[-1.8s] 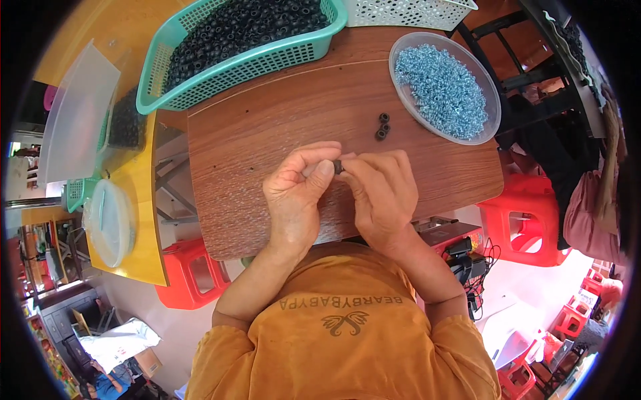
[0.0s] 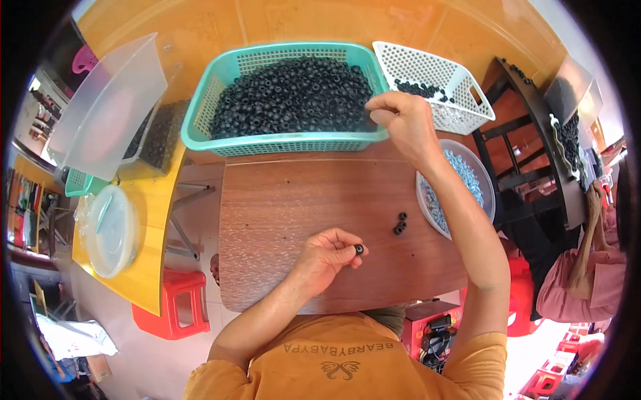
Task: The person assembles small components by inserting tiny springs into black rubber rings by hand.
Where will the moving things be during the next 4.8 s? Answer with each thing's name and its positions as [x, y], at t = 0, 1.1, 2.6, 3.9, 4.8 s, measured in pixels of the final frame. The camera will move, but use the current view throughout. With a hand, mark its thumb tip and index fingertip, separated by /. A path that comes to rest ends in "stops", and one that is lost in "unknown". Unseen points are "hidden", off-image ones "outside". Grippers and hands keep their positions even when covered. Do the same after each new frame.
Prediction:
small black rubber cap: hidden hidden hidden [373, 236] [368, 255]
right hand: [377, 113]/[372, 105] [305, 92]/[299, 89] [260, 97]/[251, 94] [377, 242]/[376, 232] [371, 262]/[373, 251]

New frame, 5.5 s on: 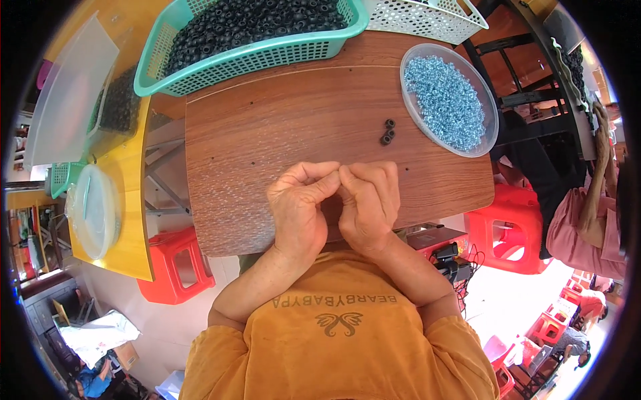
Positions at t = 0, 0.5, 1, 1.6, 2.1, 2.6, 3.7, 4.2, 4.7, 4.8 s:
black rubber ring: [343, 170] [345, 169] [349, 172] [349, 173] [437, 58] hidden hidden hidden hidden hidden
small black rubber cap: [347, 168] [349, 169] [352, 170] [352, 172] [440, 57] hidden hidden hidden hidden hidden
black rubber ring: [385, 141] [385, 141] [385, 141] [385, 141] [385, 141] [383, 135] [357, 170] [356, 173] [350, 159] [349, 157]
left hand: [332, 176]/[330, 169] [334, 171]/[333, 162] [337, 177]/[337, 164] [339, 178]/[337, 165] [369, 159]/[363, 137] [377, 144]/[381, 129] [353, 171]/[356, 162] [352, 174]/[355, 164] [343, 162]/[345, 151] [342, 161]/[345, 150]
right hand: [338, 183]/[343, 172] [346, 181]/[359, 156] [347, 182]/[359, 161] [344, 183]/[355, 164] [433, 69]/[441, 63] outside [434, 111]/[428, 105] [409, 101]/[412, 100] [416, 99]/[420, 98] [399, 139]/[401, 137]

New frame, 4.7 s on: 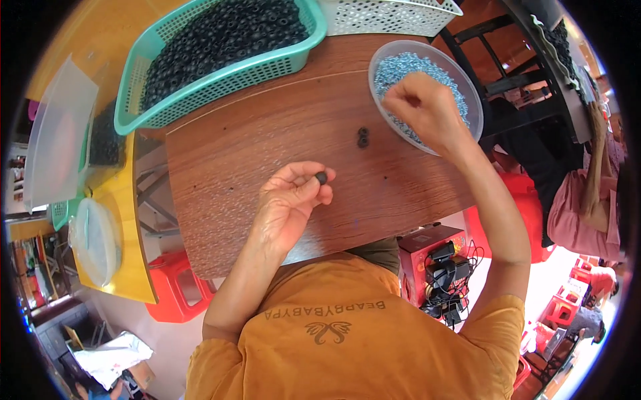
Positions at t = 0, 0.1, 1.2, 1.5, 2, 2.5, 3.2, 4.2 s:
black rubber ring: [322, 177] [320, 176] [300, 183] [301, 184] [307, 184] [305, 174] [267, 156] [276, 151]
tiny blue spring: hidden hidden [314, 186] [315, 186] [313, 184] [310, 172] [272, 155] [282, 151]
left hand: [313, 182]/[316, 170] [312, 181]/[315, 169] [293, 185]/[295, 174] [295, 184]/[298, 176] [299, 185]/[301, 178] [297, 177]/[300, 169] [262, 159]/[265, 149] [275, 157]/[275, 148]
right hand: [387, 104]/[392, 103] [367, 153]/[372, 149] [322, 186]/[325, 191] [323, 188]/[326, 190] [317, 186]/[322, 191] [316, 173]/[324, 177] [242, 61]/[244, 57] [204, 47]/[206, 45]

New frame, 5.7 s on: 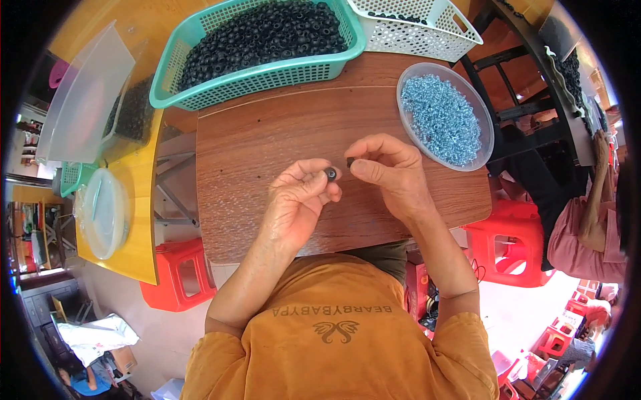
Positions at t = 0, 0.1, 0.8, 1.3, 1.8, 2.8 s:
black rubber ring: [330, 174] [334, 175] [340, 182] [347, 187] [348, 189] [350, 191]
small black rubber cap: [350, 162] [347, 164] [347, 181] [353, 187] stops
left hand: [321, 176]/[324, 167] [322, 177]/[326, 169] [330, 185]/[330, 176] [336, 189]/[336, 183] [339, 192]/[342, 181] [342, 192]/[343, 184]
right hand: [354, 170]/[352, 152] [353, 174]/[350, 157] [351, 192]/[352, 176] [358, 195]/[358, 183] stops

